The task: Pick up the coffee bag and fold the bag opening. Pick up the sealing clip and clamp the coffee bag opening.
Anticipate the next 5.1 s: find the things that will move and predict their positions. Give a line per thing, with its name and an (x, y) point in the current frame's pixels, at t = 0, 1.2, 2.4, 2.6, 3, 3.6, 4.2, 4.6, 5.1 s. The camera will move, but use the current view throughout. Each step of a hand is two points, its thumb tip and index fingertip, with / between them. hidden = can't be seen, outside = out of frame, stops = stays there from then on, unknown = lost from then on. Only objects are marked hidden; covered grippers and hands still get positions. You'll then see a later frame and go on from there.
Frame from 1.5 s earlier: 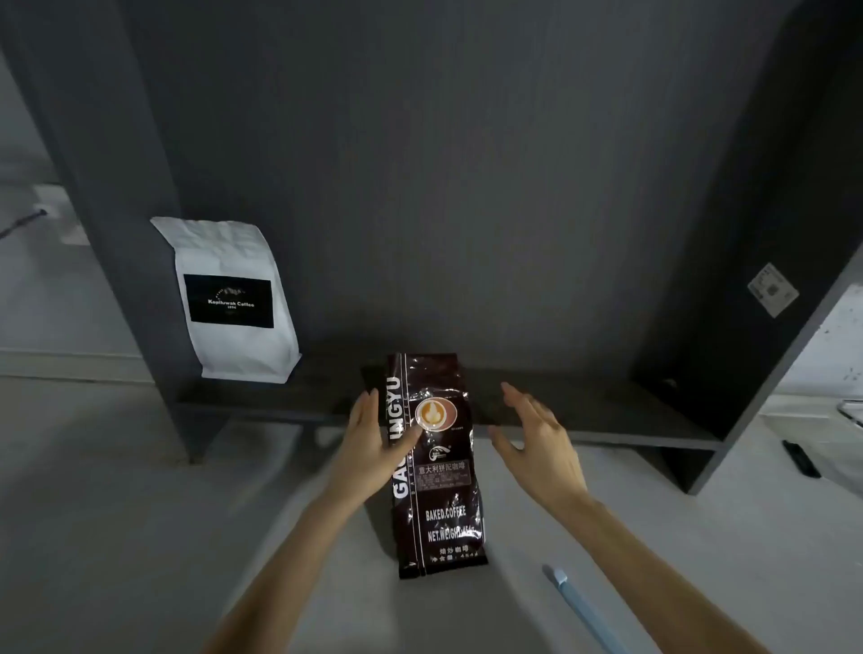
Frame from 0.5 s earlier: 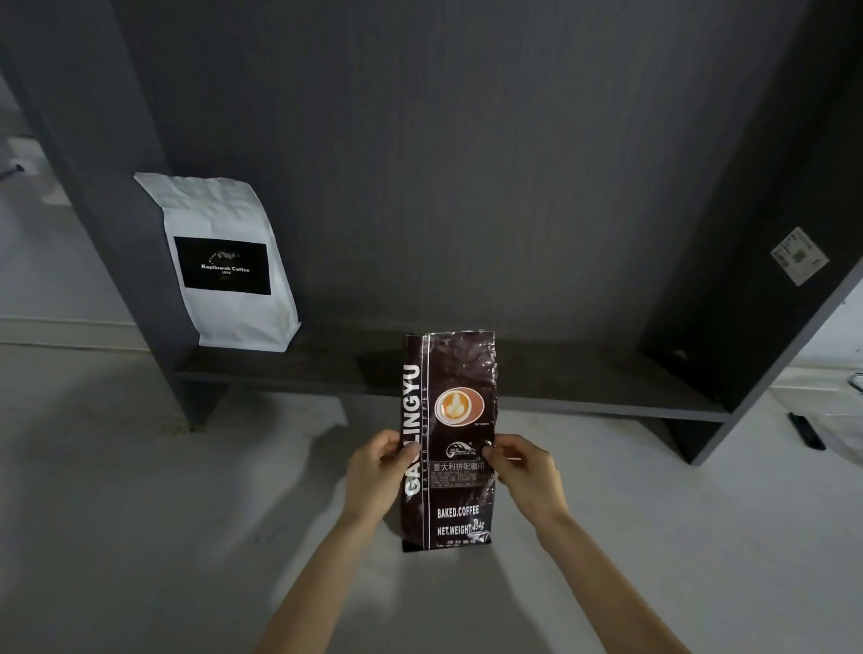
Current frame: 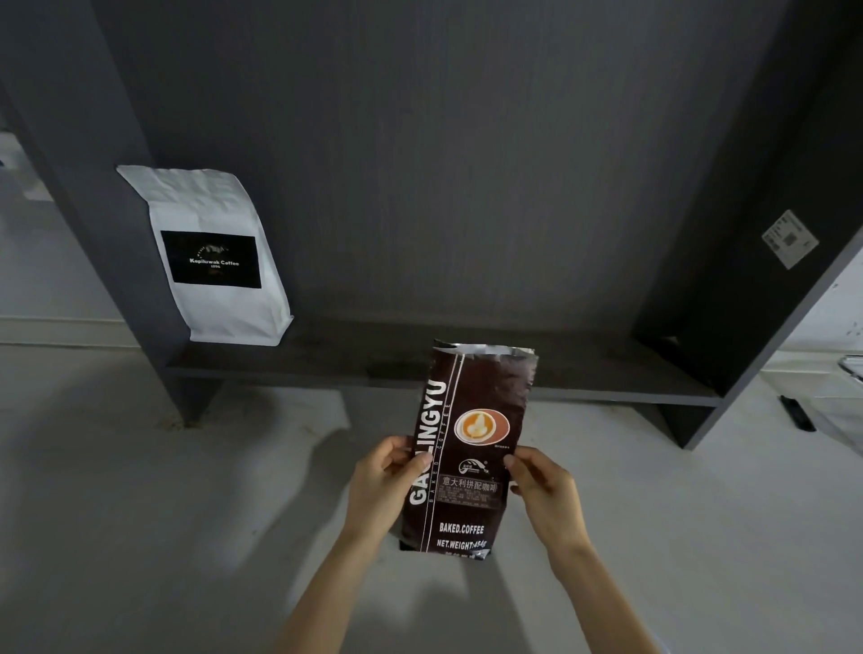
dark brown coffee bag: (467, 456) (460, 473) (462, 506) (462, 505) (463, 508) (467, 509) (474, 503) (480, 506) (470, 502)
light blue sealing clip: (597, 578) (597, 578) (597, 578) (597, 578) (597, 578) (597, 578) (597, 578) (597, 578) (587, 560)
left hand: (429, 457)/(424, 447) (427, 442)/(434, 431) (439, 455)/(437, 417) (434, 464)/(436, 445) (428, 478)/(432, 459) (431, 476)/(435, 465) (441, 466)/(442, 457) (444, 467)/(441, 455) (436, 464)/(426, 442)
right hand: (506, 458)/(498, 462) (505, 444)/(509, 413) (500, 466)/(506, 429) (491, 481)/(495, 450) (500, 487)/(504, 479) (505, 487)/(512, 491) (537, 481)/(528, 469) (574, 538)/(575, 516) (575, 551)/(565, 537)

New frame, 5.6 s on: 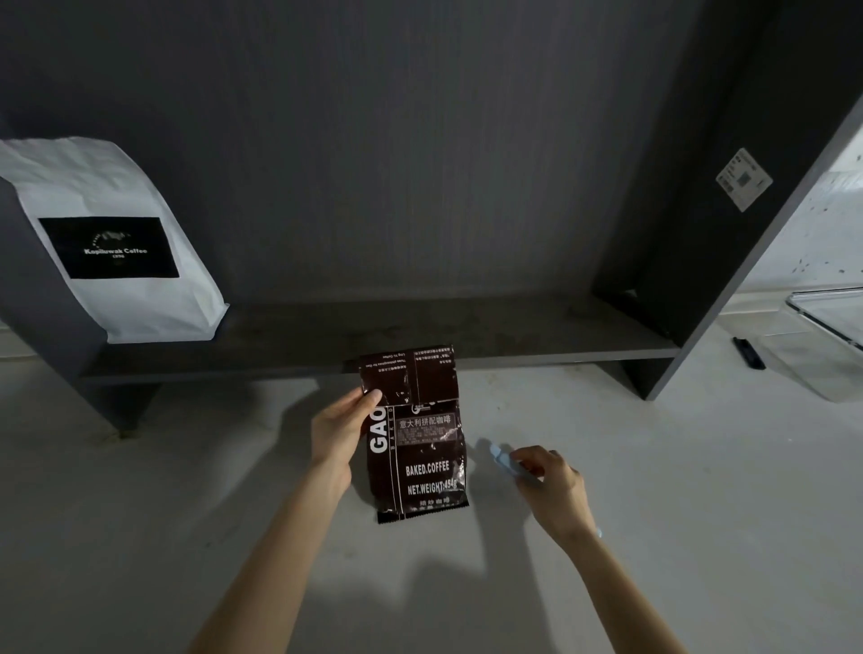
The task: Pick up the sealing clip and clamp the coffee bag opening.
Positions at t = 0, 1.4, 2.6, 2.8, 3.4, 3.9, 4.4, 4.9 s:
dark brown coffee bag: (415, 433) (404, 420) (404, 420) (404, 420) (404, 420) (404, 420) (409, 427) (420, 459)
light blue sealing clip: (534, 481) (436, 468) (415, 458) (414, 456) (416, 441) (464, 351) (486, 357) (474, 393)
left hand: (381, 394)/(363, 387) (414, 443)/(422, 429) (357, 429)/(365, 420) (346, 424)/(353, 415) (347, 416)/(354, 404) (331, 336)/(344, 339) (369, 377)/(366, 366) (384, 425)/(386, 408)
right hand: (525, 476)/(511, 457) (437, 467)/(420, 446) (456, 461)/(458, 456) (460, 466)/(460, 462) (474, 458)/(462, 455) (532, 386)/(517, 385) (549, 391)/(532, 389) (545, 408)/(530, 402)

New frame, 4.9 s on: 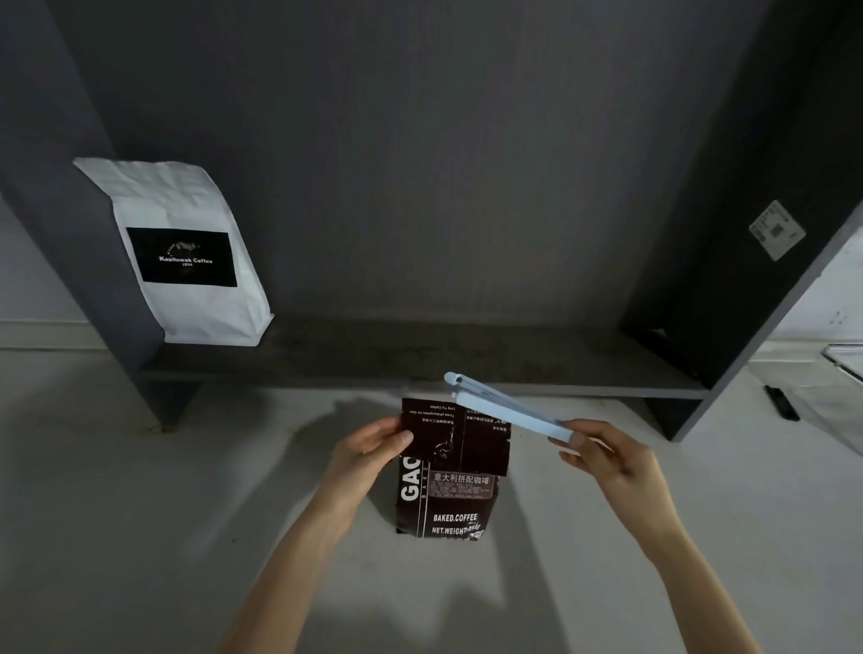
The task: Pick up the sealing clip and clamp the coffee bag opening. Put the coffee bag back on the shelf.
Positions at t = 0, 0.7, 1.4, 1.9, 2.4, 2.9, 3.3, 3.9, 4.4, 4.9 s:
dark brown coffee bag: (452, 471) (448, 479) (445, 482) (444, 482) (441, 484) (442, 485) (445, 483) (446, 463) (421, 387) (319, 277)
light blue sealing clip: (510, 410) (456, 425) (449, 434) (449, 433) (449, 433) (449, 434) (449, 433) (445, 403) (426, 321) (327, 221)
left hand: (414, 438)/(417, 422) (409, 444)/(413, 432) (409, 449)/(411, 438) (411, 450)/(414, 442) (398, 430)/(400, 415) (397, 431)/(397, 425) (401, 436)/(401, 417) (417, 518)/(411, 484) (391, 442)/(375, 398) (306, 337)/(283, 298)
right hand: (571, 435)/(557, 428) (517, 432)/(510, 423) (503, 441)/(502, 420) (500, 440)/(501, 424) (501, 440)/(502, 425) (502, 441)/(502, 426) (498, 448)/(504, 415) (485, 501)/(483, 460) (461, 428)/(462, 393) (374, 325)/(367, 286)

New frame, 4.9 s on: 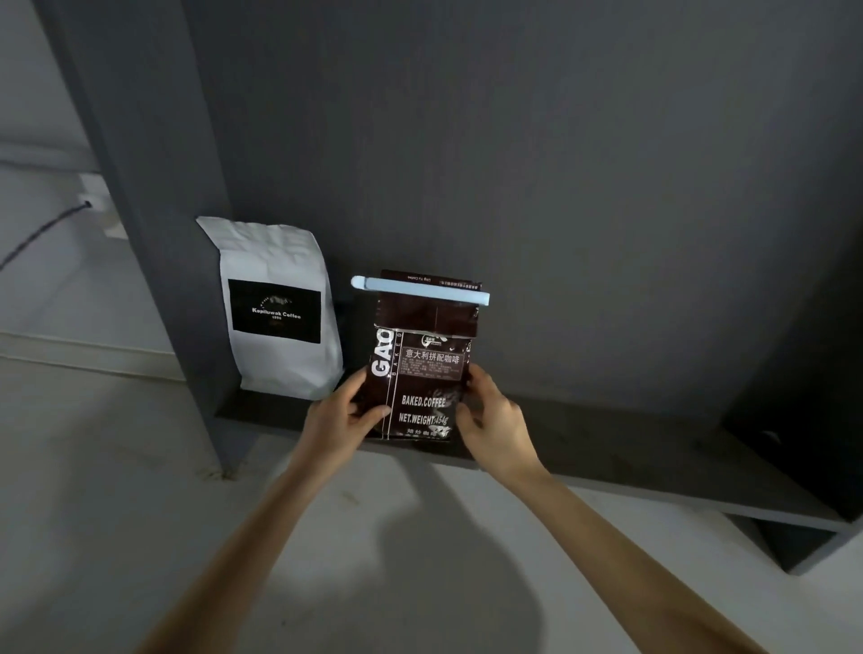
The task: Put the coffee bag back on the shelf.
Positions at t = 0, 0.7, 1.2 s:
dark brown coffee bag: (422, 359) (389, 344) (388, 345)
light blue sealing clip: (421, 290) (388, 284) (388, 286)
left hand: (386, 406)/(365, 362) (364, 386)/(348, 352) (364, 394)/(340, 364)
right hand: (459, 403)/(455, 360) (424, 393)/(424, 343) (440, 421)/(444, 364)

